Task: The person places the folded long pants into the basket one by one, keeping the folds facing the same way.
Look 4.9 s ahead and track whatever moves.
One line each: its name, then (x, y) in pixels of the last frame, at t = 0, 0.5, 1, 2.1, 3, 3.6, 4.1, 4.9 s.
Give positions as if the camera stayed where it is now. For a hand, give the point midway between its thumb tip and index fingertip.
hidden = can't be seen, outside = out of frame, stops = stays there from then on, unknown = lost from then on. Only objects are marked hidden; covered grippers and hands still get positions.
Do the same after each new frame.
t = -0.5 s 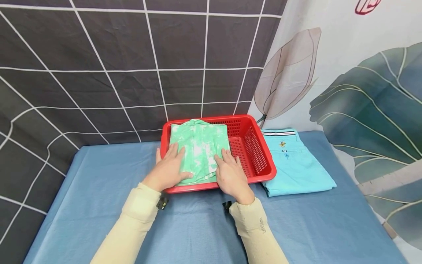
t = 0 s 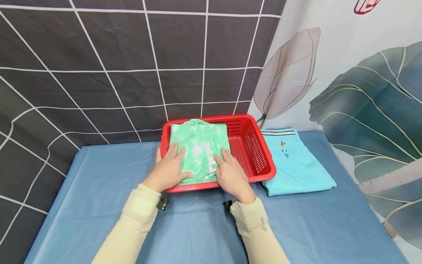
right hand: (219, 161) (220, 160) (220, 159) (251, 150) (282, 142) (293, 143) stops

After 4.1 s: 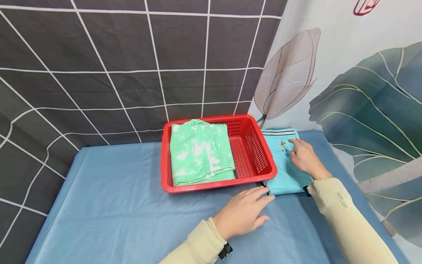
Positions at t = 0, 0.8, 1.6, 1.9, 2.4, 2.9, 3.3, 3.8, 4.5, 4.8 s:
folded turquoise pants with striped waistband: (292, 164) (294, 164) (294, 165) (293, 166) (293, 168) (291, 172) (292, 176) (291, 180) (294, 187) (295, 193)
left hand: (275, 209) (282, 205) (279, 206) (278, 206) (275, 207) (271, 208) (269, 207) (268, 206) (266, 204) (265, 202)
right hand: (295, 145) (293, 146) (291, 147) (291, 148) (293, 153) (296, 158) (299, 163) (304, 169) unknown

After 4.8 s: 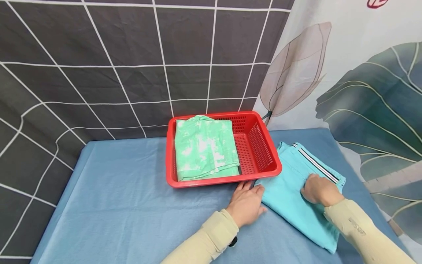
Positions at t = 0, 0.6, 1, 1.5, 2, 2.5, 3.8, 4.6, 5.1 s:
folded turquoise pants with striped waistband: (300, 191) (300, 193) (301, 194) (301, 194) (300, 196) (299, 200) (297, 210) (296, 214) (296, 214)
left hand: (269, 199) (280, 213) (291, 232) (290, 232) (288, 231) (284, 230) (273, 222) (268, 212) (268, 207)

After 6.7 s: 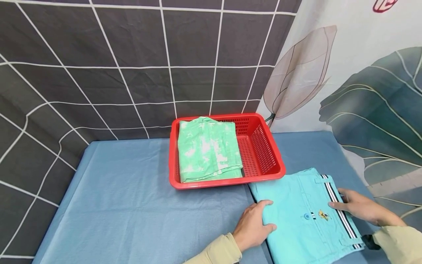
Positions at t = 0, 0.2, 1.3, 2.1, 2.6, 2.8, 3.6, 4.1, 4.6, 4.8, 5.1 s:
folded turquoise pants with striped waistband: (301, 218) (301, 218) (303, 220) (306, 222) (308, 224) (308, 224) (310, 226) (312, 226) stops
left hand: (280, 215) (280, 215) (282, 217) (286, 221) (288, 222) (289, 223) (291, 226) (292, 227) stops
right hand: (334, 196) (335, 197) (339, 197) (342, 198) (344, 199) (345, 199) (346, 202) (347, 202) (349, 202) stops

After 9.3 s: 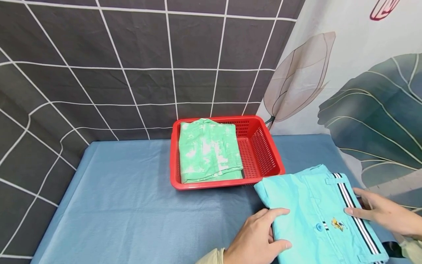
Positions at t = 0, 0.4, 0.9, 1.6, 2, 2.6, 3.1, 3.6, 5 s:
folded turquoise pants with striped waistband: (315, 225) (313, 223) (309, 220) (305, 217) (302, 216) (299, 213) (295, 210) (292, 208) (283, 201)
left hand: (295, 229) (293, 228) (290, 224) (285, 219) (283, 217) (278, 213) (273, 210) (271, 208) (259, 198)
right hand: (347, 200) (345, 199) (345, 194) (344, 190) (338, 195) (336, 197) (334, 196) (331, 194) (323, 188)

